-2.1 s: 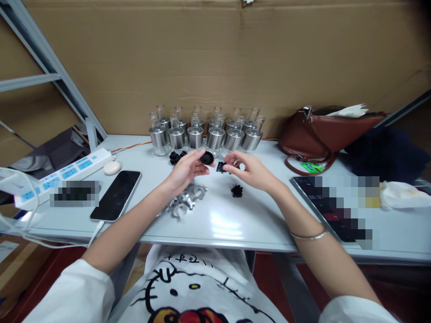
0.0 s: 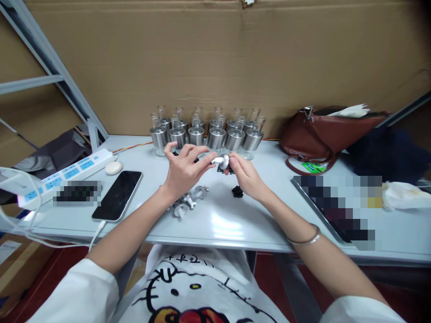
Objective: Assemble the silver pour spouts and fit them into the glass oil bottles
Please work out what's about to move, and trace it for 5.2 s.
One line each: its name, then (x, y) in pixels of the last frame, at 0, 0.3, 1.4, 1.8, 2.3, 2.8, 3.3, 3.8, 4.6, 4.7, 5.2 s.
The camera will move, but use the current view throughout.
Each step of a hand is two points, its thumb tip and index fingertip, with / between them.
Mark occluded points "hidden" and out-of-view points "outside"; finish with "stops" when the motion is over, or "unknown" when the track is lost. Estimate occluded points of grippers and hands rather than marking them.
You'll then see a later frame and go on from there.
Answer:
silver pour spout: (222, 161) (221, 161) (216, 169) (204, 157) (185, 141) (198, 156) hidden hidden hidden hidden hidden
black round stopper: (229, 164) (228, 165) (226, 171) (225, 164) (228, 158) (217, 163) (219, 162) (210, 161) (203, 161) stops
left hand: (214, 163)/(217, 159) (214, 162)/(216, 159) (213, 158)/(205, 174) (200, 143)/(192, 162) (183, 144)/(181, 142) (197, 153)/(194, 155) (204, 172)/(199, 177) (200, 177)/(198, 182) (203, 171)/(199, 178) (205, 172)/(200, 180) (197, 170)/(198, 175)
right hand: (230, 158)/(227, 170) (229, 160)/(225, 168) (224, 178)/(220, 166) (230, 168)/(223, 168) (231, 164)/(225, 157) (220, 168)/(220, 164) (220, 166)/(221, 162) (215, 162)/(208, 161) (217, 161)/(214, 162) (220, 162)/(219, 164) (196, 202)/(199, 174)

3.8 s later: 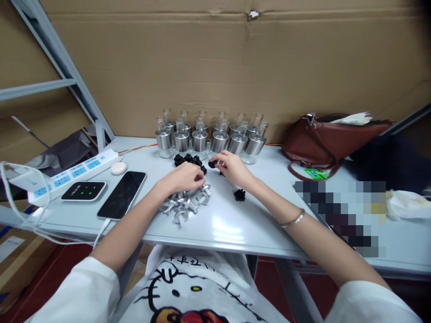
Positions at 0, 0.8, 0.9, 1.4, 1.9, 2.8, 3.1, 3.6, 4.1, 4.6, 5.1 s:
left hand: (202, 179)/(201, 184) (206, 173)/(202, 180) (208, 174)/(202, 182) (201, 172)/(201, 177) (192, 152)/(194, 151) (181, 142)/(189, 115) (182, 142)/(188, 118) (182, 143)/(187, 118) (197, 149)/(197, 146) (209, 168)/(207, 175) (208, 171)/(206, 176)
right hand: (218, 165)/(210, 163) (220, 163)/(217, 164) (223, 165)/(222, 167) (198, 203)/(202, 176) (198, 201)/(199, 175) (199, 139)/(195, 117) (202, 140)/(195, 117) (222, 143)/(213, 112) (214, 166)/(207, 158) (209, 188)/(202, 188) (205, 189)/(202, 189)

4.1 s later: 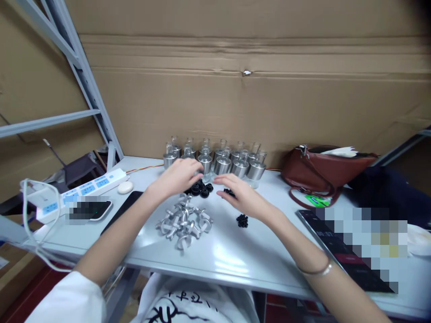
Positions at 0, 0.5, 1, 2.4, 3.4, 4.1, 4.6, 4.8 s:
silver pour spout: hidden hidden (208, 211) (216, 199) stops
small black spout tip: hidden hidden hidden hidden (239, 210) (223, 217) (222, 209) (222, 201)
left hand: (202, 174)/(202, 170) (213, 192)/(211, 198) (212, 195)/(210, 199) (221, 219)/(205, 201) (221, 213)/(201, 204) stops
right hand: (218, 191)/(211, 183) (212, 212)/(206, 212) (209, 213)/(205, 212) (216, 207)/(221, 203) (239, 211)/(239, 213) (225, 214)/(224, 219) (224, 207)/(223, 212) (224, 201)/(226, 204)

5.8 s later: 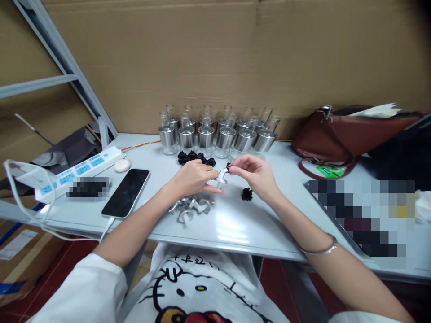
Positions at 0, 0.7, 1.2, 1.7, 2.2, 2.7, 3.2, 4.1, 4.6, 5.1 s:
silver pour spout: (222, 175) (223, 174) (224, 176) (223, 175) (231, 166) (231, 165) (231, 165) (229, 162) (229, 164) (230, 166)
black round stopper: hidden hidden hidden hidden hidden hidden (201, 160) (222, 161) (221, 161) (224, 165)
left hand: (225, 194)/(211, 180) (226, 193)/(211, 180) (226, 195)/(213, 180) (226, 194)/(213, 180) (206, 162)/(205, 165) (195, 161)/(204, 158) (195, 161)/(204, 157) (213, 166)/(220, 157) (219, 165)/(219, 155) (222, 169)/(222, 162)
right hand: (229, 170)/(234, 168) (231, 166)/(221, 163) (231, 169)/(222, 170) (230, 169)/(220, 172) (232, 163)/(227, 164) (233, 162)/(228, 163) (233, 162)/(228, 163) (233, 166)/(233, 161) (233, 168)/(233, 163) (232, 169)/(231, 165)

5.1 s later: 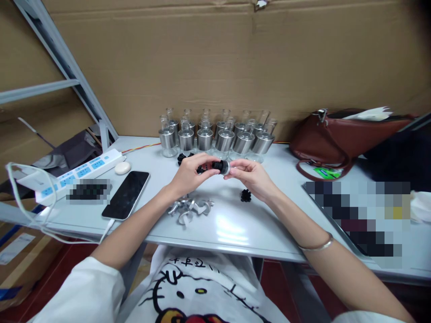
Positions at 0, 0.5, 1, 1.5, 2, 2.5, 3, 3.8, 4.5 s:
silver pour spout: (228, 168) (228, 169) (225, 171) (221, 171) (222, 166) (222, 167) (221, 170) (218, 176) (219, 177)
black round stopper: (222, 167) (221, 167) (218, 170) (216, 170) (221, 168) (221, 169) (220, 172) (218, 180) (219, 181)
left hand: (220, 171)/(220, 163) (220, 173)/(219, 166) (219, 174)/(218, 170) (220, 174)/(218, 169) (220, 173)/(218, 164) (222, 176)/(214, 169) (221, 178)/(217, 169) (215, 188)/(229, 166) (214, 189)/(230, 172)
right hand: (229, 171)/(228, 167) (230, 171)/(229, 167) (226, 171)/(225, 170) (222, 173)/(219, 166) (225, 171)/(225, 163) (223, 173)/(223, 165) (222, 177)/(221, 169) (223, 187)/(221, 177) (223, 189)/(225, 181)

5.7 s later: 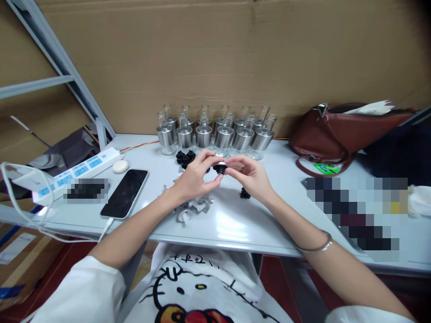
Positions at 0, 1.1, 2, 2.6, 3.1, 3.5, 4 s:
small black spout tip: hidden hidden (219, 155) (218, 154) (226, 157) (224, 159) (228, 164)
black plastic lever: hidden hidden (241, 168) (228, 168) (227, 176) (224, 175) (231, 166)
left hand: (219, 175)/(225, 162) (211, 173)/(219, 166) (213, 175)/(222, 168) (212, 174)/(218, 167) (220, 181)/(219, 169) (221, 178)/(219, 172) (218, 181)/(225, 157)
right hand: (225, 171)/(226, 165) (242, 160)/(236, 161) (240, 170)/(236, 170) (235, 171)/(234, 170) (233, 175)/(230, 175) (225, 177)/(226, 173) (232, 164)/(235, 163)

